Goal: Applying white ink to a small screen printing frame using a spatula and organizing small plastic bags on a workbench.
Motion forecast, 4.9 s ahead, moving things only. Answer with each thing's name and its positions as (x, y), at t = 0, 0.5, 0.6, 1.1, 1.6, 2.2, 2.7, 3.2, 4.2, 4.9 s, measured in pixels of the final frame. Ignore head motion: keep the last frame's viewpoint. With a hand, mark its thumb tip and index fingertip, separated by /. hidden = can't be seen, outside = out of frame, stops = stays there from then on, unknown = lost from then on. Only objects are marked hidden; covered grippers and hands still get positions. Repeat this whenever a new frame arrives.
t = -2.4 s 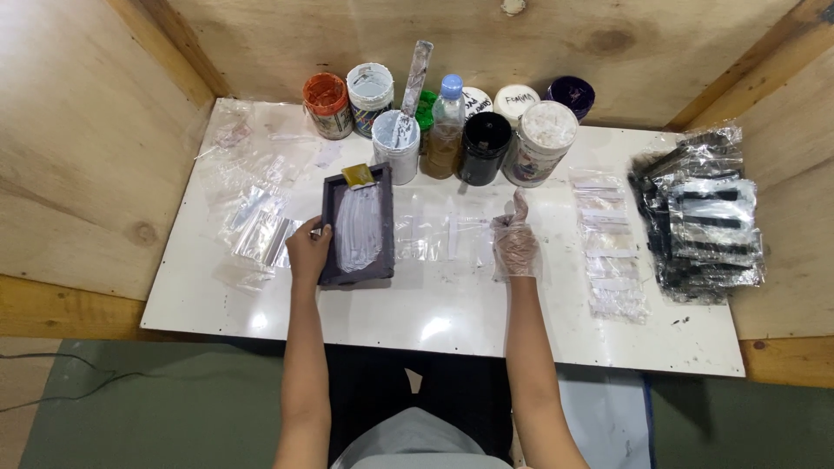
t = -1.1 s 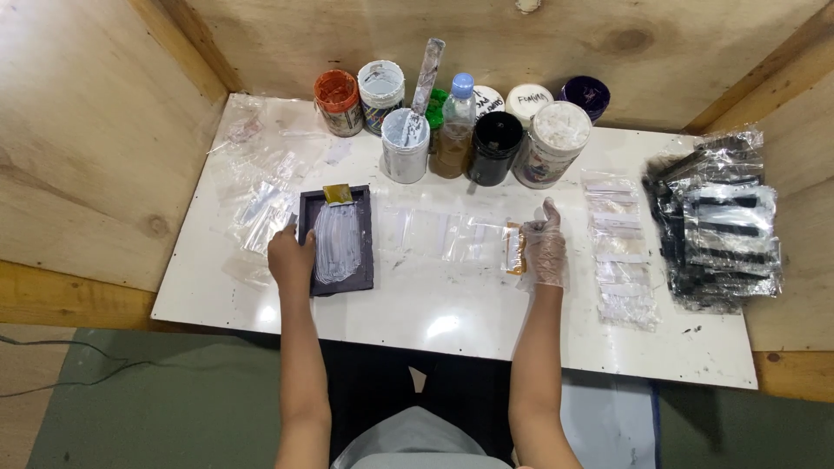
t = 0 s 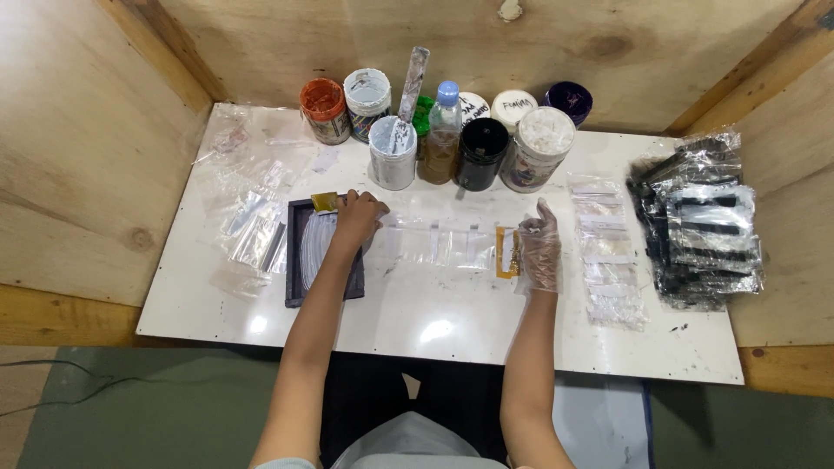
dark screen printing frame with white ink: (321, 251) (321, 251) (321, 251) (321, 251) (321, 251) (321, 251) (321, 251) (321, 251) (323, 247) (347, 241)
white-printed strip of clear plastic bags: (446, 248) (452, 242) (458, 236) (527, 226) (571, 238) (606, 239) (603, 249) stops
left hand: (379, 223)/(385, 212) (387, 219)/(386, 217) (393, 212)/(392, 209) (469, 177)/(465, 169) (541, 186)/(545, 179) (595, 177)/(608, 163) (563, 210)/(575, 195) (541, 244)/(550, 227) (294, 253)/(281, 240) (316, 256)/(307, 240)
right hand: (522, 226)/(541, 201) (530, 226)/(550, 204) (539, 227)/(560, 207) (585, 268)/(612, 254) (599, 278)/(634, 272) (620, 288)/(655, 293) (629, 283)/(659, 293) (642, 298)/(667, 305) (431, 225)/(456, 204) (369, 236)/(397, 208)

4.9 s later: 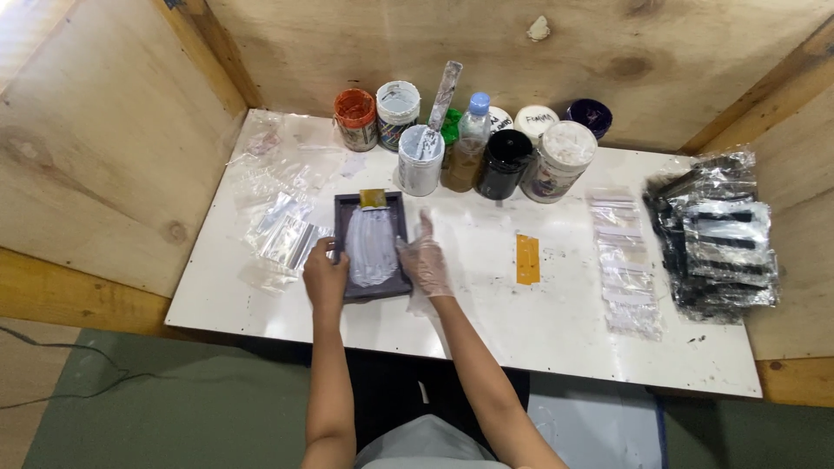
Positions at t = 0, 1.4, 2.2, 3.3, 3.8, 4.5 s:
dark screen printing frame with white ink: (373, 245) (561, 265) stops
long blank strip of clear plastic bags: hidden hidden (298, 241) (303, 226) (422, 236) (440, 240)
left hand: (343, 257)/(335, 242) (504, 262)/(497, 253) (298, 255)/(293, 250) (284, 213)/(281, 211) (427, 277)/(430, 268) (424, 241)/(424, 229)
right hand: (397, 240)/(424, 214) (531, 227)/(574, 216) (491, 234)/(527, 218) (493, 231)/(523, 219) (489, 230)/(523, 217) (478, 236)/(509, 220)

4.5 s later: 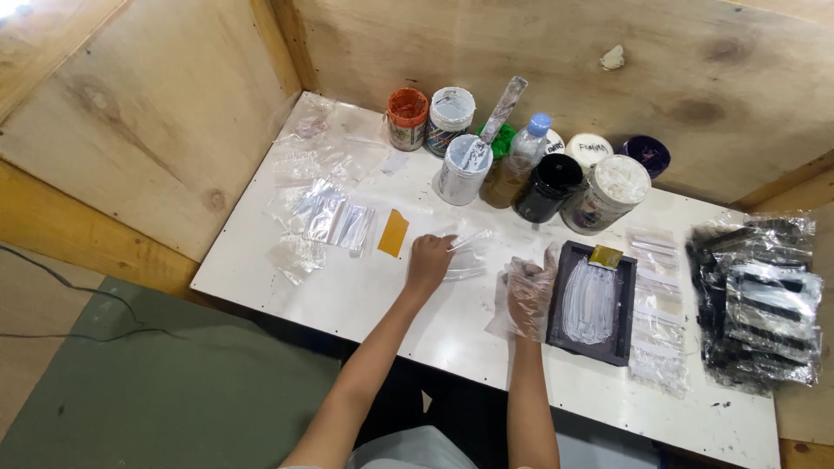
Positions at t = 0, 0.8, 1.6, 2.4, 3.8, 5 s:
long blank strip of clear plastic bags: (467, 254) (483, 278) (494, 269) (473, 272) (493, 272) (473, 264)
folded clear plastic bag strip: hidden (443, 247) (467, 266) (265, 175) (311, 208) hidden
left hand: (451, 252)/(452, 240) (470, 280)/(478, 268) (462, 272)/(454, 266) (274, 196)/(271, 200) (457, 275)/(462, 266) (415, 243)/(420, 239)
right hand: (508, 258)/(542, 247) (513, 262)/(549, 246) (532, 262)/(558, 248) (535, 257)/(577, 259) (538, 265)/(578, 252) (537, 269)/(582, 254)

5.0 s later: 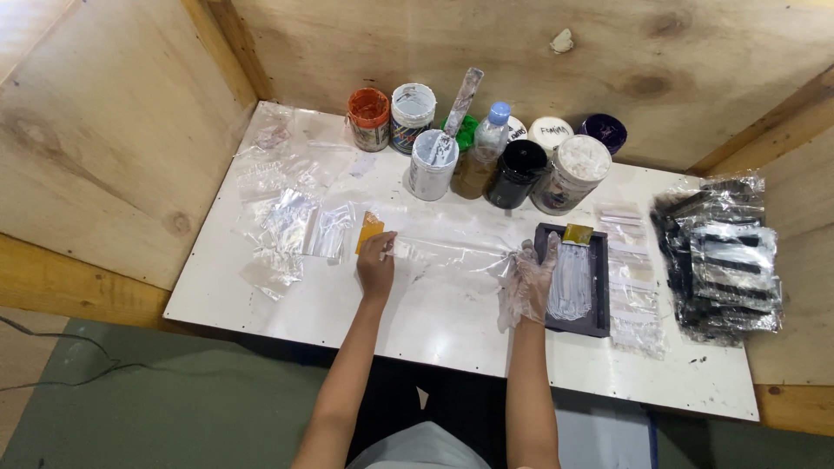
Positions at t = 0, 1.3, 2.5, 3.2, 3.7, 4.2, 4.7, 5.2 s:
left hand: (391, 241)/(395, 237) (389, 252)/(394, 249) (384, 251)/(390, 247) (429, 275)/(432, 256) (512, 277)/(512, 264) (515, 276)/(512, 274) stops
right hand: (513, 253)/(554, 233) (507, 239)/(547, 212) (505, 239)/(529, 215) (586, 248)/(618, 258) (593, 287)/(635, 286) (634, 283)/(633, 273) (609, 279)/(638, 287) (559, 324)/(625, 286)

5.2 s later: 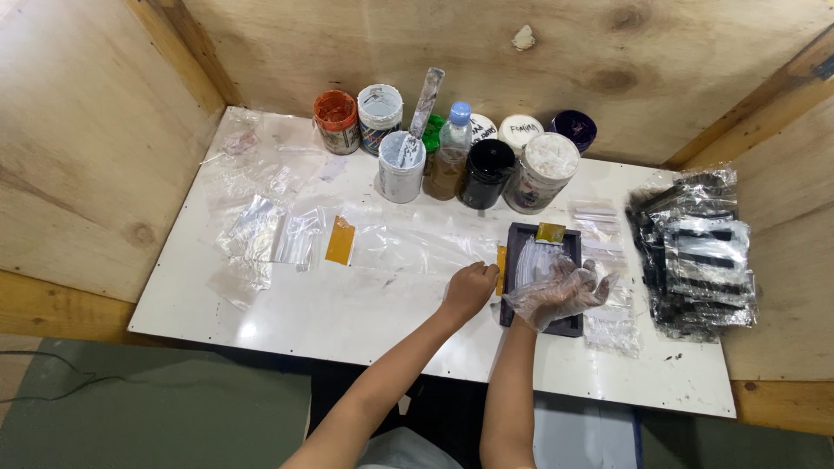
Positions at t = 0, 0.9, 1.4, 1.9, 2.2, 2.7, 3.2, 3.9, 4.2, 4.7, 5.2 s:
left hand: (494, 277)/(491, 276) (385, 274)/(387, 253) (349, 264)/(357, 254) (353, 262)/(358, 261) (355, 263)/(360, 260) (353, 262)/(358, 260) (352, 262)/(356, 259) (414, 271)/(415, 252) (374, 246)/(371, 230) (365, 235)/(353, 217) (320, 221)/(318, 209)
right hand: (537, 322)/(602, 282) (559, 255)/(588, 255) (538, 252)/(563, 242) (513, 246)/(538, 234) (466, 260)/(486, 228) (381, 236)/(388, 216) (476, 244)/(481, 223) (430, 239)/(457, 224) (434, 247)/(457, 227) (463, 247)/(460, 229) (487, 251)/(496, 232)

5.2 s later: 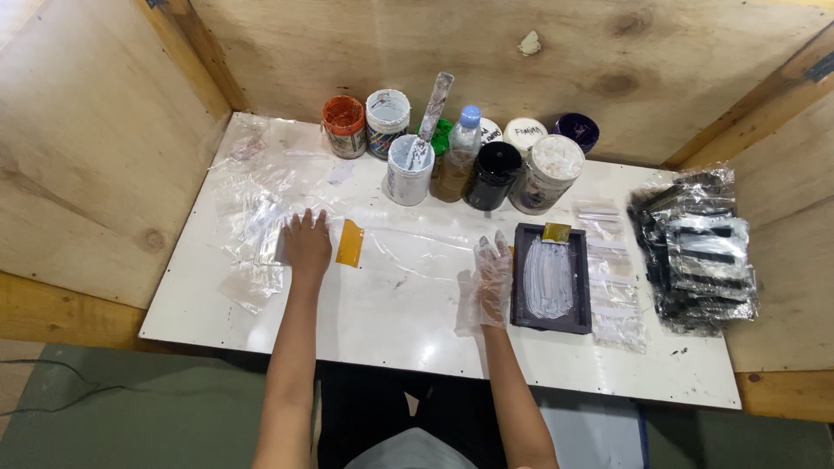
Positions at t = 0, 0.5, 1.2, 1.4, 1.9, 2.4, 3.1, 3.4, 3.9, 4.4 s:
dark screen printing frame with white ink: (551, 278) (551, 278) (551, 278) (551, 278) (548, 280) (546, 277) (507, 277) (490, 267) stops
left hand: (324, 227)/(322, 215) (239, 225)/(225, 216) (491, 281)/(484, 255) (515, 282)/(503, 255) (477, 264)/(465, 243) (457, 251)/(449, 232) (453, 251)/(452, 235) (453, 254)/(453, 240) (458, 265)/(459, 248) (457, 266)/(456, 250)
right hand: (491, 254)/(498, 235) (524, 256)/(545, 243) (579, 265)/(600, 265) (588, 272)/(602, 268) (579, 278)/(586, 269) (577, 281)/(591, 271) (540, 271)/(556, 261) (523, 264)/(538, 260) (521, 268)/(533, 265) (517, 265)/(538, 259)

